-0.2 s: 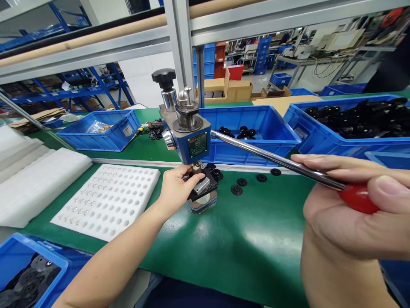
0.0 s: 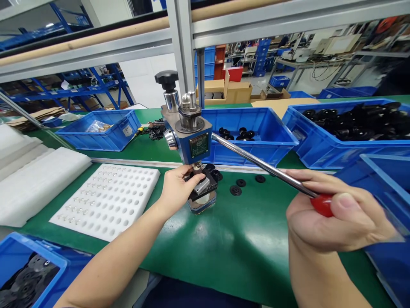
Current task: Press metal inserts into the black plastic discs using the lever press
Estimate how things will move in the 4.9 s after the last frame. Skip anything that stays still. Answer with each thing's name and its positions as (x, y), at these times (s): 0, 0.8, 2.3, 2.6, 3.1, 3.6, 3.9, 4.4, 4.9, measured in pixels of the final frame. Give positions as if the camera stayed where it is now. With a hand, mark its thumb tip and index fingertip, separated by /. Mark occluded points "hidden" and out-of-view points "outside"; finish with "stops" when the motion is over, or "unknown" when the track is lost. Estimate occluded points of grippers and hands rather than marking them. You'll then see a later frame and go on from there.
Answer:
press lever with red knob: (285, 170) (254, 169) (246, 164) (285, 138) (295, 44) stops
black disc assembly with metal insert: (197, 174) (197, 174) (197, 168) (190, 178) (202, 278) (191, 266) (198, 263) (239, 229) hidden
left hand: (201, 174)/(201, 171) (202, 172)/(201, 169) (204, 166)/(200, 167) (197, 175)/(193, 171) (192, 286)/(202, 272) (185, 262)/(197, 260) (192, 255)/(199, 263) (212, 247)/(218, 242) (206, 249)/(212, 246)

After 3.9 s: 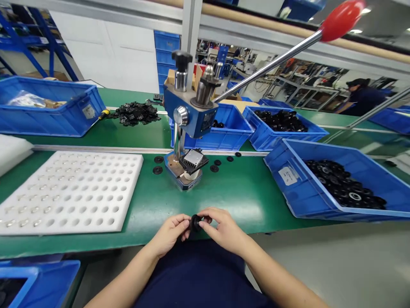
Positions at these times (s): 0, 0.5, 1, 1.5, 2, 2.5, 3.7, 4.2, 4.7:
black disc assembly with metal insert: (195, 223) (221, 194) hidden hidden hidden hidden hidden hidden hidden
black plastic disc: hidden hidden hidden (217, 167) (202, 175) (199, 178) hidden hidden hidden
left hand: (191, 219)/(194, 226) (200, 215)/(202, 212) (195, 218)/(198, 216) (200, 225)/(203, 209) (189, 216)/(193, 204) (182, 218)/(188, 207) (111, 163)/(104, 157) (98, 160)/(106, 159) (106, 153)/(107, 155)
right hand: (201, 221)/(196, 218) (214, 196)/(214, 191) (226, 142)/(229, 138) (213, 174)/(211, 169) (204, 178)/(203, 169) (200, 180)/(197, 175) unknown

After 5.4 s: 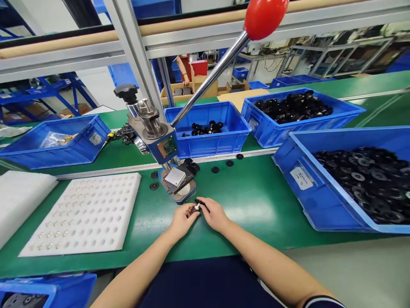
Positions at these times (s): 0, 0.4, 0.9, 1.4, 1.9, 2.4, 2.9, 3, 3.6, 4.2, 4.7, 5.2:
black plastic disc: (201, 204) (196, 210) (193, 207) (192, 214) (190, 213) (192, 217) (190, 220) (190, 220) (189, 222) (182, 213) (168, 175) (175, 171)
metal insert shaft: (196, 207) (191, 210) (192, 206) (192, 213) (190, 213) (192, 217) (192, 220) (192, 220) (191, 222) (176, 215) (160, 171) (171, 167)
black plastic disc with hub: (215, 169) (215, 169) (215, 186) (214, 205) (216, 202) (207, 206) (193, 219) (192, 219) (191, 218) (187, 208) (172, 177) (176, 174)
left hand: (199, 211)/(198, 207) (196, 211)/(197, 210) (197, 210)/(193, 207) (196, 218)/(194, 217) (193, 218)/(193, 218) (194, 220)/(195, 216) (193, 223)/(194, 219) (193, 223)/(194, 219) (191, 224)/(194, 220) (181, 220)/(177, 212) (167, 173)/(162, 169) (177, 172)/(177, 167)
right hand: (202, 206)/(195, 199) (197, 219)/(193, 202) (210, 181)/(208, 174) (214, 210)/(208, 207) (215, 204)/(216, 196) (205, 211)/(206, 201) (189, 224)/(190, 214) (189, 224)/(189, 214) (190, 225)/(189, 214) (207, 210)/(203, 202) (172, 184)/(176, 165) (187, 167)/(199, 146)

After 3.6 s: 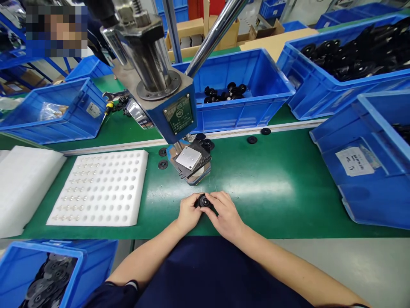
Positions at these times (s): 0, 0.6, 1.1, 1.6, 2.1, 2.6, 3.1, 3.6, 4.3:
press lever with red knob: (215, 34) (215, 34) (215, 34) (215, 34) outside (321, 103) (285, 123) (264, 132) (255, 129)
black plastic disc: (202, 202) (194, 194) (178, 156) (187, 150) (186, 151) (190, 150) (188, 151) (188, 152) (190, 148)
metal insert shaft: (204, 202) (188, 197) (167, 152) (180, 145) (185, 145) (189, 143) (187, 144) (187, 146) (189, 142)
black plastic disc with hub: (205, 202) (201, 193) (185, 161) (189, 156) (187, 156) (189, 154) (188, 154) (188, 156) (190, 153)
left hand: (203, 203)/(206, 200) (194, 201)/(189, 193) (176, 154)/(170, 148) (189, 152)/(188, 145) (191, 150)/(192, 147) (193, 148)/(195, 149) stops
right hand: (203, 207)/(202, 196) (222, 193)/(218, 184) (183, 165)/(187, 143) (205, 148)/(221, 116) unknown

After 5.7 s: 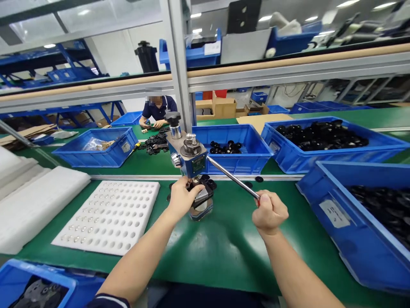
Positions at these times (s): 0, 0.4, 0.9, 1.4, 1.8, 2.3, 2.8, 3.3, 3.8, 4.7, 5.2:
press lever with red knob: (234, 178) (247, 112) stops
black plastic disc: (194, 185) (190, 211) (204, 253) (209, 260) (234, 225) hidden hidden hidden hidden hidden hidden
metal insert shaft: (193, 181) (183, 206) (205, 253) (202, 257) (226, 225) hidden hidden hidden hidden hidden hidden
black plastic disc with hub: (195, 187) (192, 213) (206, 253) (212, 262) (237, 225) hidden hidden hidden hidden hidden hidden
metal insert shaft: hidden hidden hidden hidden hidden hidden hidden hidden (134, 217) (202, 239) (204, 240)
black plastic disc: hidden hidden hidden hidden hidden hidden hidden (224, 195) (242, 202) (244, 227) (222, 226)
left hand: (201, 184)/(196, 184) (193, 202)/(190, 202) (201, 248)/(204, 251) (204, 254)/(205, 254) (210, 248)/(208, 243) (213, 246)/(211, 245) (136, 214)/(132, 211) unknown
right hand: (264, 197)/(256, 198) (274, 212)/(275, 192) (216, 256)/(208, 249) (217, 262)/(213, 257) (225, 230)/(226, 225) (217, 181)/(213, 172) (218, 191)/(209, 183) (224, 198)/(220, 194) (241, 201)/(240, 200) (242, 232)/(243, 226) (220, 225)/(219, 222)

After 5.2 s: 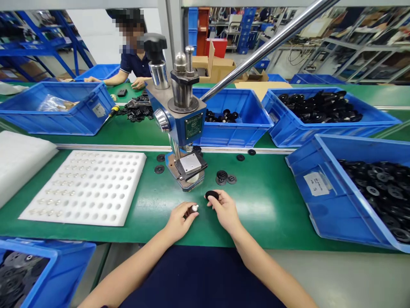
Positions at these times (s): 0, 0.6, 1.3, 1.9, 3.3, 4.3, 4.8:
metal insert shaft: (193, 208) (193, 208) (185, 198) (191, 208) (192, 216) (166, 162) (180, 151)
black plastic disc: (211, 196) (197, 205) (185, 199) (191, 208) (190, 216) (176, 166) (185, 157)
black plastic disc with hub: (220, 199) (220, 199) (211, 202) (217, 202) (193, 215) (181, 166) (188, 159)
left hand: (196, 211)/(197, 207) (195, 212)/(196, 211) (189, 202)/(189, 202) (193, 212)/(191, 215) (188, 215)/(198, 213) (174, 165)/(167, 159) (189, 153)/(184, 150)
right hand: (210, 195)/(209, 192) (202, 214)/(194, 200) (214, 207)/(207, 201) (212, 205)/(215, 191) (190, 221)/(188, 210) (217, 200)/(213, 198) (222, 188)/(217, 188)

